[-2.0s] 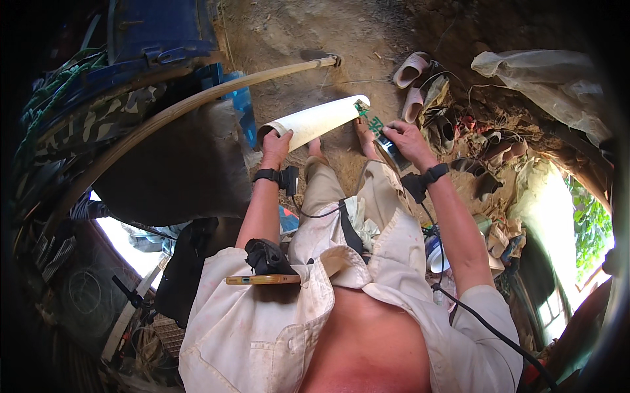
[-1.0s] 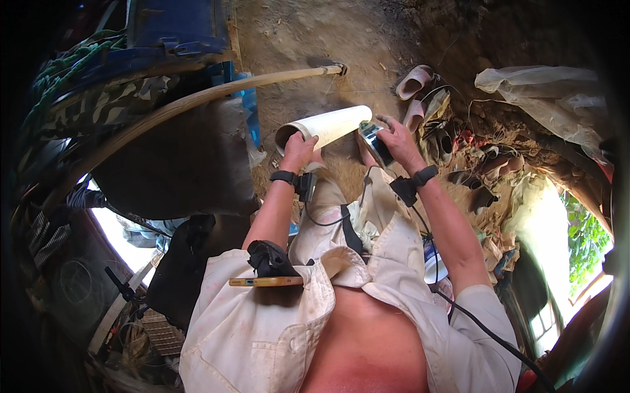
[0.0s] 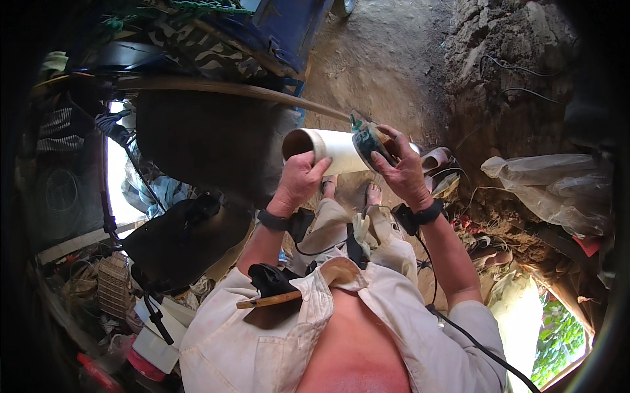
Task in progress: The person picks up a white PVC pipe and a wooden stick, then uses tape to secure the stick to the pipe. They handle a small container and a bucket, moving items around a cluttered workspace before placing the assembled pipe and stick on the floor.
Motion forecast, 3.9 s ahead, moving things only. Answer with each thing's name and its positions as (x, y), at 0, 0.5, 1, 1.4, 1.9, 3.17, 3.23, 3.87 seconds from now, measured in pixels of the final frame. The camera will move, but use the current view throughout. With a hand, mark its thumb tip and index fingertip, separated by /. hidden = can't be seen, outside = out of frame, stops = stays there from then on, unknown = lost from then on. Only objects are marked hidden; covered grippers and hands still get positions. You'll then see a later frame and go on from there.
white PVC pipe: (335, 150) (313, 156) (291, 157) (296, 163) (301, 161) (250, 69) (249, 64) (204, 42)
long wooden stick: (241, 89) (241, 89) (241, 89) (241, 89) (246, 67) (409, 44) (411, 47) (420, 29)
roll of green tape: (372, 145) (361, 108) (165, 75) (190, 89) (214, 103) hidden hidden hidden
left hand: (330, 160)/(330, 161) (316, 167)/(307, 172) (284, 176)/(276, 180) (282, 182)/(275, 188) (289, 179)/(282, 182) (157, 99)/(165, 97) (146, 100)/(151, 95) (100, 266)/(98, 244)
right hand: (374, 156)/(380, 128) (369, 125)/(367, 91) (177, 98)/(147, 86) (128, 89)/(107, 95) (195, 82)/(192, 64) (385, 20)/(394, 31) (388, 20)/(398, 31) (399, 19)/(410, 29)

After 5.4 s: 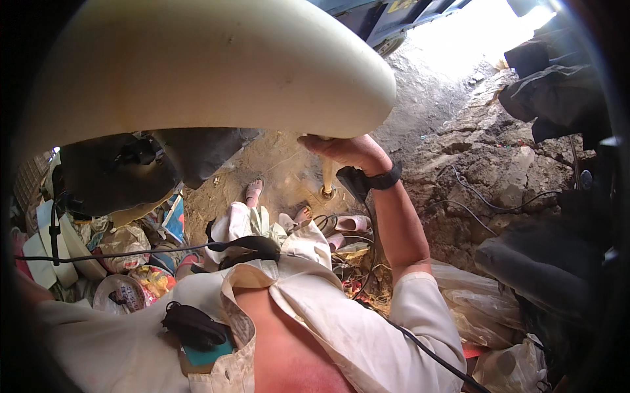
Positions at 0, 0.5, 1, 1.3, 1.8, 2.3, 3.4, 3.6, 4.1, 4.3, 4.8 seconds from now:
white PVC pipe: hidden hidden (359, 35) (346, 133) (346, 133) (316, 102) (373, 82) (371, 75) (354, 68) (345, 72) (332, 71)
long wooden stick: (328, 172) (319, 130) (308, 85) (301, 56) (301, 56) (277, 41) (328, 33) (332, 27) (334, 24) (325, 36) (305, 48)
right hand: (304, 145)/(302, 130) (291, 178)/(295, 168) (329, 175)/(329, 162) (342, 176)/(345, 161) (349, 188)/(354, 182) (363, 185)/(366, 183) (417, 89)/(415, 87) (424, 77)/(421, 76) (406, 20)/(401, 16) outside outside

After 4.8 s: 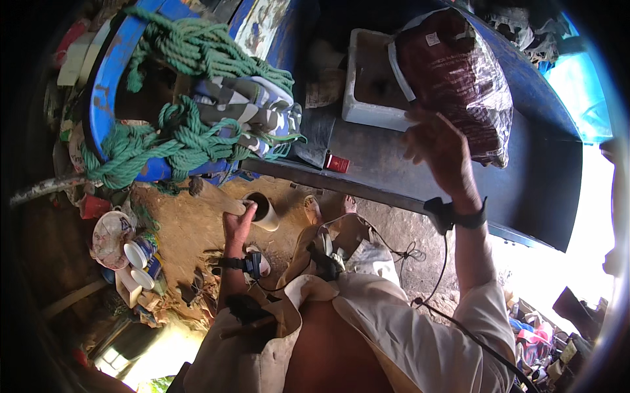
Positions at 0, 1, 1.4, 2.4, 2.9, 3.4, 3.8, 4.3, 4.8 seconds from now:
white PVC pipe: (263, 213) (257, 196) hidden hidden hidden hidden hidden hidden hidden
long wooden stick: (224, 201) (224, 222) (207, 247) (211, 275) hidden hidden hidden hidden hidden
white foam box: (376, 84) (376, 84) (402, 98) (441, 133) stops
maroon plastic sack: (455, 86) (455, 86) (473, 92) (498, 118) stops
stained PVC trap fitting: (323, 91) (323, 91) (323, 91) (322, 87) (323, 85) (355, 73) (362, 61) (322, 79) (324, 89)
left hand: (254, 205)/(252, 205) (252, 213)/(245, 209) (242, 218)/(240, 214) (250, 226)/(241, 219) (240, 251)/(228, 244) (237, 253)/(227, 248) (244, 246)/(232, 236) (238, 252)/(227, 245) (238, 253)/(227, 246)
right hand: (412, 135)/(408, 118) (321, 82)/(329, 74) (357, 112)/(359, 113) (333, 79)/(344, 72) (344, 81)/(349, 86) (382, 88)/(374, 87) (375, 80)/(375, 79) (350, 101)/(345, 96) (348, 110)/(347, 108)

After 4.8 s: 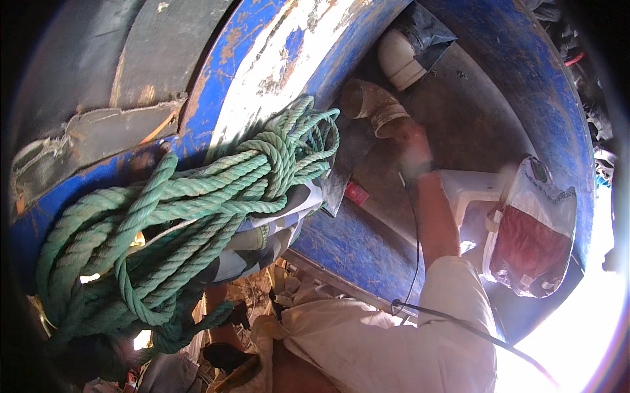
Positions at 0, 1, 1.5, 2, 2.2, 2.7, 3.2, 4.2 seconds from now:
white PVC pipe: hidden hidden (231, 235) (215, 219) (210, 214) (228, 191) (242, 180) (242, 180)
long wooden stick: hidden hidden (163, 268) (144, 203) (152, 208) (189, 183) (189, 195) (189, 195)
stained PVC trap fitting: (374, 106) (367, 118) stops
left hand: (221, 264)/(212, 251) (231, 252)/(224, 236) (199, 245)/(198, 241) (195, 192)/(192, 179) (202, 189)/(199, 180) (238, 163)/(225, 150) (213, 231)/(213, 229) (197, 267)/(201, 268)
right hand: (391, 134)/(392, 127) (406, 115)/(404, 115) (433, 167)/(414, 164) (294, 269)/(293, 259) (278, 252)/(279, 244) (258, 240)/(260, 232) (239, 232)/(245, 225) (166, 216)/(169, 211)

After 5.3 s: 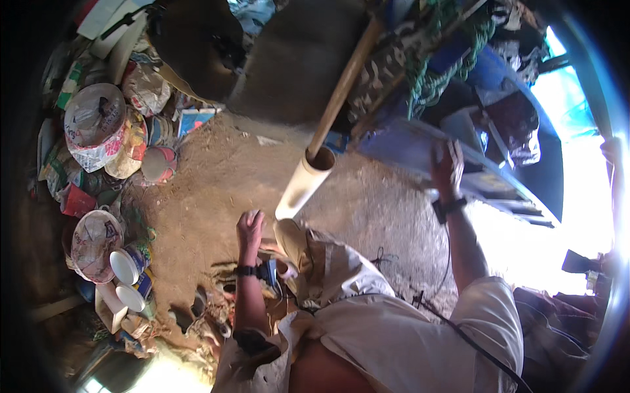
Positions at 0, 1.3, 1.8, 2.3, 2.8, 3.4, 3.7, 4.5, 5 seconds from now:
white PVC pipe: (305, 183) (305, 183) (305, 183) (305, 183) (305, 183) (305, 183) (305, 183) (301, 192) (250, 221)
long wooden stick: (342, 90) (342, 90) (342, 90) (342, 90) (342, 90) (342, 90) (342, 90) (320, 100) (165, 252)
stained PVC trap fitting: (410, 76) (410, 76) (410, 76) (418, 84) (505, 100) (522, 85) (553, 81) (527, 254) (358, 214)
white PVC elbow with gray plastic sleeve: (401, 55) (401, 55) (401, 55) (412, 63) (507, 69) (534, 55) (522, 111) (512, 193) (323, 245)
left hand: (259, 211)/(258, 211) (303, 191)/(298, 188) (306, 237)/(303, 238) (312, 217)/(307, 222) (310, 208)/(311, 210) (273, 254)/(278, 254) (269, 217)/(271, 220) (331, 123)/(320, 134) (191, 224)/(189, 239)
right hand: (435, 147)/(439, 143) (441, 85)/(439, 85) (394, 88)/(393, 81) (412, 84)/(414, 81) (515, 102)/(515, 93) (549, 89)/(554, 87) (572, 99)/(580, 101) (537, 263)/(541, 265) (403, 188)/(409, 184)

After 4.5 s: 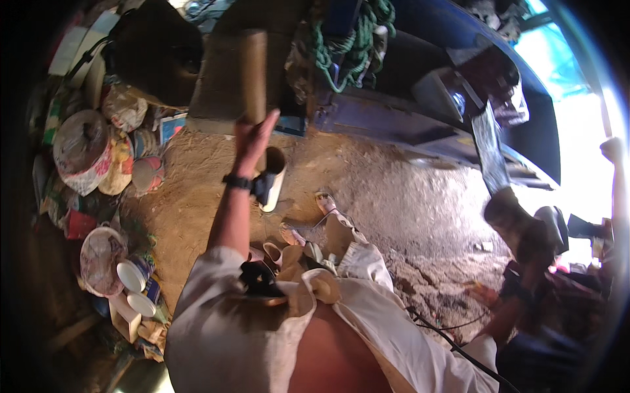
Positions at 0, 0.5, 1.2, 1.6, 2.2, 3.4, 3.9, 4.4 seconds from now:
white PVC pipe: (273, 180) (226, 217) (211, 237) (222, 220) (218, 197) (216, 217) (224, 274) (230, 302)
long wooden stick: (255, 93) (141, 262) (127, 287) (137, 256) (164, 174) (157, 216) (185, 374) outside
stained PVC trap fitting: (517, 224) (313, 187) (169, 187) (165, 159) (152, 178) (151, 162) (106, 194) (85, 229)
white PVC elbow with gray plastic sleeve: (492, 157) (284, 231) (216, 232) (212, 203) (208, 178) (210, 189) (173, 201) (127, 198)
left hand: (274, 112)/(267, 124) (164, 229)/(165, 242) (155, 250)/(158, 260) (180, 224)/(183, 228) (211, 190)/(207, 192) (205, 216)/(208, 218) (192, 308)/(202, 309) (201, 348)/(210, 347)
right hand: (530, 233)/(535, 235) (359, 164)/(367, 159) (205, 160)/(198, 166) (190, 152)/(186, 156) (190, 157)/(193, 159) (166, 144)/(167, 149) (125, 166)/(120, 161) (85, 200)/(76, 200)

